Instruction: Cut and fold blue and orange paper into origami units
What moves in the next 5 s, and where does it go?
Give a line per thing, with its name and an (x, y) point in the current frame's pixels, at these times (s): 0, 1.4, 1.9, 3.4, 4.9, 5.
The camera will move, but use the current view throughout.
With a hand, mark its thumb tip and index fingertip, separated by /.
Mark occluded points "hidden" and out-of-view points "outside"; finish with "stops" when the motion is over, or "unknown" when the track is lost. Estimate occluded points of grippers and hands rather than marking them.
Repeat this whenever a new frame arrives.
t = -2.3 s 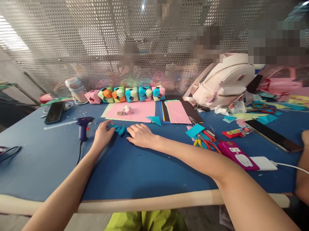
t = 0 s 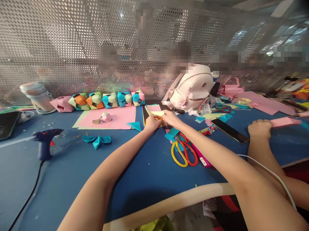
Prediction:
orange rectangular paper sheet: (161, 120) (159, 122) (156, 122) (147, 159) (153, 170) (153, 171)
right hand: (163, 115)/(160, 117) (159, 119)/(162, 123) (158, 123)/(158, 125) (145, 149)/(141, 144) (140, 146)/(138, 151) (140, 148)/(137, 152)

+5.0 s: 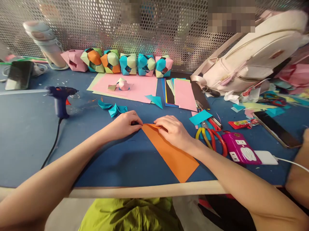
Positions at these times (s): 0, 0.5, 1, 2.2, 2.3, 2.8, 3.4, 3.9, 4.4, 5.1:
orange rectangular paper sheet: (171, 151) (171, 154) (172, 156) (172, 156) (172, 156) (175, 164) (177, 169) (168, 150) (172, 157) (173, 153)
left hand: (140, 125)/(143, 128) (140, 125)/(142, 128) (140, 124)/(142, 128) (140, 124)/(142, 128) (140, 124)/(142, 128) (142, 124)/(142, 128) (152, 140)/(154, 145) (146, 140)/(145, 145) (155, 139)/(147, 141) (153, 139)/(147, 141)
right hand: (160, 126)/(155, 129) (160, 134)/(153, 137) (157, 139)/(149, 138) (156, 140)/(150, 140) (156, 140)/(150, 140) (156, 145)/(148, 137) (157, 147)/(157, 148) (160, 153)/(154, 143) (164, 133)/(154, 131) (181, 140)/(173, 133)

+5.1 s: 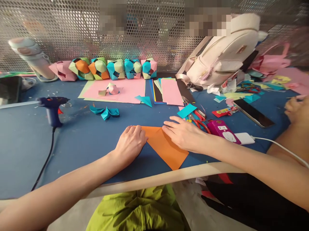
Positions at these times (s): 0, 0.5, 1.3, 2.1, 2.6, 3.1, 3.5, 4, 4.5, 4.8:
orange rectangular paper sheet: (165, 146) (162, 146) (164, 146) (150, 100) (141, 100) (152, 108) (156, 112) stops
scissors with yellow and red handles: (196, 124) (196, 124) (196, 124) (193, 127) (222, 148) (197, 158) (188, 153) stops
left hand: (146, 136)/(140, 138) (146, 136)/(139, 132) (144, 135)/(146, 126) (137, 116)/(131, 117) (139, 122)/(141, 116) (147, 128)/(149, 125) (152, 131)/(154, 129) (154, 132)/(155, 131) stops
right hand: (171, 133)/(163, 128) (164, 136)/(157, 128) (163, 131)/(154, 122) (197, 132)/(197, 128) (221, 156)/(208, 141) (190, 164)/(178, 151) (178, 159)/(172, 149) (175, 155)/(171, 148) stops

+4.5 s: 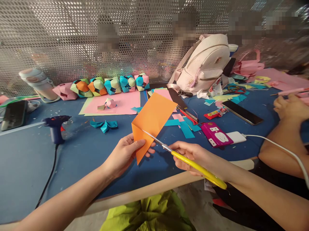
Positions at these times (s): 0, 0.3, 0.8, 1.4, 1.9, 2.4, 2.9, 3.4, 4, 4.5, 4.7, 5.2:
orange rectangular paper sheet: (153, 120) (152, 120) (152, 121) (145, 130) (146, 131) (146, 134) (146, 135) (144, 144) (144, 144) (144, 144) (145, 145) (146, 142)
folded orange paper triangle: hidden hidden hidden hidden hidden hidden hidden (117, 123) (125, 126) (135, 120) stops
scissors with yellow and red handles: (180, 156) (180, 156) (178, 157) (174, 156) (171, 155) (169, 155) (168, 155) (165, 160) (174, 142) (179, 139) (180, 139) (188, 131)
left hand: (149, 140)/(150, 140) (149, 141)/(150, 139) (149, 141)/(150, 141) (149, 142)/(151, 143) (152, 145)/(152, 147) (152, 147)/(154, 150) (151, 148)/(155, 148) (122, 122)/(123, 122) (128, 130)/(128, 125) (130, 123)/(130, 114) (148, 142)/(146, 129) (150, 143)/(146, 127)
right hand: (168, 158)/(167, 154) (169, 157)/(169, 154) (166, 160)/(166, 156) (164, 161)/(164, 157) (161, 162)/(161, 154) (158, 166)/(157, 153) (158, 165)/(158, 153) (159, 170)/(158, 162) (172, 147)/(171, 139) (175, 142)/(176, 136) (177, 142)/(177, 133) (187, 134)/(190, 122)

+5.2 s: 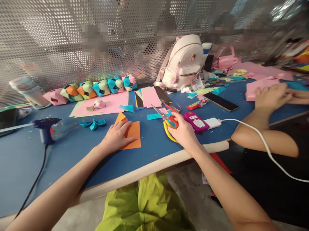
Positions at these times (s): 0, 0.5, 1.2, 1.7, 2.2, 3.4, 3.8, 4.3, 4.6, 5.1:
orange rectangular paper sheet: (132, 135) (130, 130) (126, 126) (128, 126) (128, 127) (147, 117) (150, 117) (143, 117) (148, 122) (151, 115)
scissors with yellow and red handles: (168, 121) (166, 121) (166, 127) (168, 124) (167, 124) (155, 108) (161, 104) (164, 114) (168, 119) (168, 119)
left hand: (136, 136)/(132, 123) (132, 129)/(131, 124) (128, 125)/(126, 120) (130, 127)/(130, 120) (128, 129)/(131, 117) (148, 128)/(148, 113) (144, 119)/(141, 115) (139, 116)/(136, 113) (144, 123)/(144, 119) (140, 120)/(139, 117)
right hand: (168, 124)/(170, 113) (168, 125)/(166, 118) (167, 129)/(164, 122) (168, 128)/(166, 121) (170, 127)/(167, 122) (147, 112)/(149, 110) (154, 108)/(156, 106) (166, 117)/(165, 113) (151, 112)/(150, 111) (156, 107)/(157, 107)

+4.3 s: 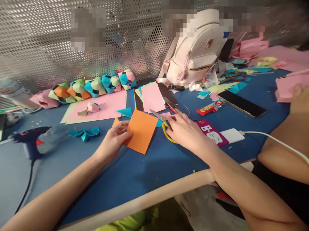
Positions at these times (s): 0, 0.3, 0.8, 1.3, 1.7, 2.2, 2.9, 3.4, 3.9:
orange rectangular paper sheet: (141, 132) (147, 139) (151, 130) (136, 119) (147, 131) (155, 140) (154, 146) (146, 143) (150, 136)
left hand: (135, 131)/(133, 125) (142, 140)/(143, 132) (137, 134)/(136, 130) (123, 127)/(120, 127) (133, 134)/(130, 133) (141, 137)/(140, 138) (143, 137)/(142, 143) (138, 130)/(139, 135) (132, 129)/(132, 132)
right hand: (170, 126)/(169, 120) (151, 127)/(151, 122) (157, 120)/(159, 117) (168, 117)/(158, 114) (167, 112)/(159, 114) (157, 124)/(157, 119) (152, 133)/(153, 137) (147, 144)/(145, 138) (154, 128)/(153, 121)

